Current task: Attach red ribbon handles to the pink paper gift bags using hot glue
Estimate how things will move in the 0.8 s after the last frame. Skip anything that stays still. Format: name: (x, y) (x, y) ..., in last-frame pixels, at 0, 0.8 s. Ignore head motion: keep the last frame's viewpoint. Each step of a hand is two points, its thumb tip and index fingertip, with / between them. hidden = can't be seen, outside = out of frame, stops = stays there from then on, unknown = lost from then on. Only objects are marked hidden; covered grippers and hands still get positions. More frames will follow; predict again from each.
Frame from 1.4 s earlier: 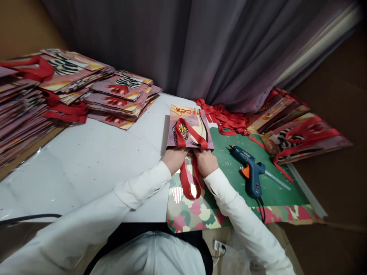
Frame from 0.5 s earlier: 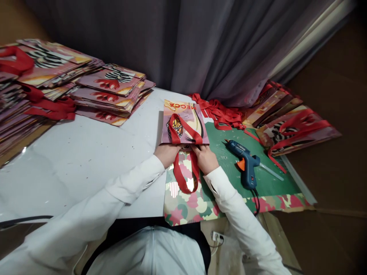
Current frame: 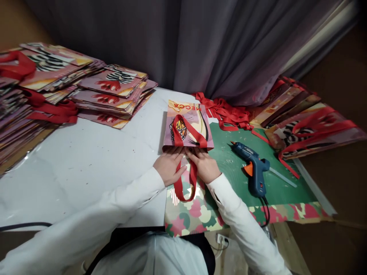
left hand: (185, 166)/(184, 152) (177, 160)/(179, 150)
right hand: (195, 160)/(186, 149) (200, 161)/(195, 154)

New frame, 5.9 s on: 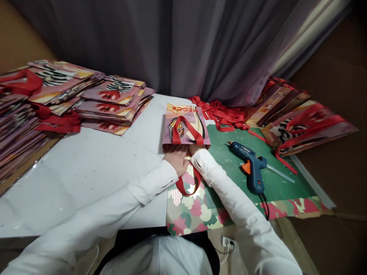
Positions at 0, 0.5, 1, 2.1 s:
pink butterfly gift bag with red ribbon handles: (186, 127) (182, 126) (178, 127) (181, 126)
left hand: (185, 159)/(186, 150) (179, 155)/(181, 145) (170, 153)/(167, 156) (160, 139)/(167, 139)

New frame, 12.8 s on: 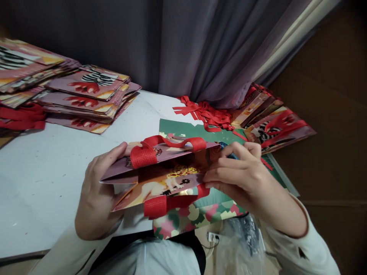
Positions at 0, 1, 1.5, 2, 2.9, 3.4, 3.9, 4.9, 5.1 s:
pink butterfly gift bag with red ribbon handles: (163, 168) (165, 170) (163, 168) (164, 167) (163, 165) (163, 166) (164, 163) (160, 150) (159, 148)
right hand: (208, 182)/(204, 186) (222, 172)/(219, 178) (220, 184)/(216, 183) (211, 185)/(208, 190) (211, 182)/(207, 186) (206, 187)/(201, 189) (206, 186)/(203, 183) (189, 165)/(189, 171) (188, 165)/(187, 168)

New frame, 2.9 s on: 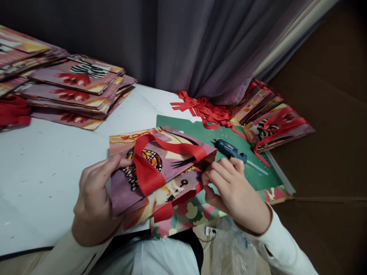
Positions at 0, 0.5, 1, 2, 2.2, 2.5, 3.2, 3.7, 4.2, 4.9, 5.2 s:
pink butterfly gift bag with red ribbon handles: (159, 164) (160, 165) (161, 162) (157, 147) stops
left hand: (140, 183)/(115, 150) (141, 191)/(114, 156) unknown
right hand: (211, 181)/(206, 186) (205, 187)/(200, 189) (206, 185)/(202, 182) (188, 164)/(187, 169) (187, 163)/(186, 166) (186, 163)/(186, 167) (186, 163)/(184, 167) (187, 165)/(187, 167) (187, 166)/(186, 169) stops

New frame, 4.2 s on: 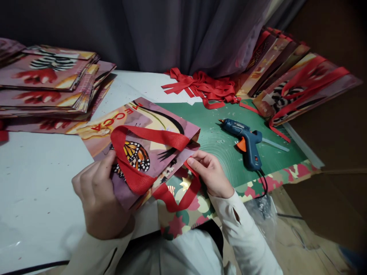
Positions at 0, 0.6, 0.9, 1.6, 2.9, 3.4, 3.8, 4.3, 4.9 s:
left hand: (142, 174)/(111, 151) (143, 175)/(111, 153) (130, 174)/(111, 154) (134, 176)/(117, 154) (143, 179)/(106, 159) (141, 178)/(106, 160) (131, 176)/(107, 160) (134, 177)/(106, 160) (137, 177)/(106, 162)
right hand: (187, 159)/(188, 162) (188, 159)/(188, 163) (187, 160)/(190, 163) (185, 159)/(188, 165) (193, 165)/(191, 166) (194, 162)/(192, 166) (192, 161)/(192, 165) (192, 159)/(190, 163) (195, 158)/(192, 163)

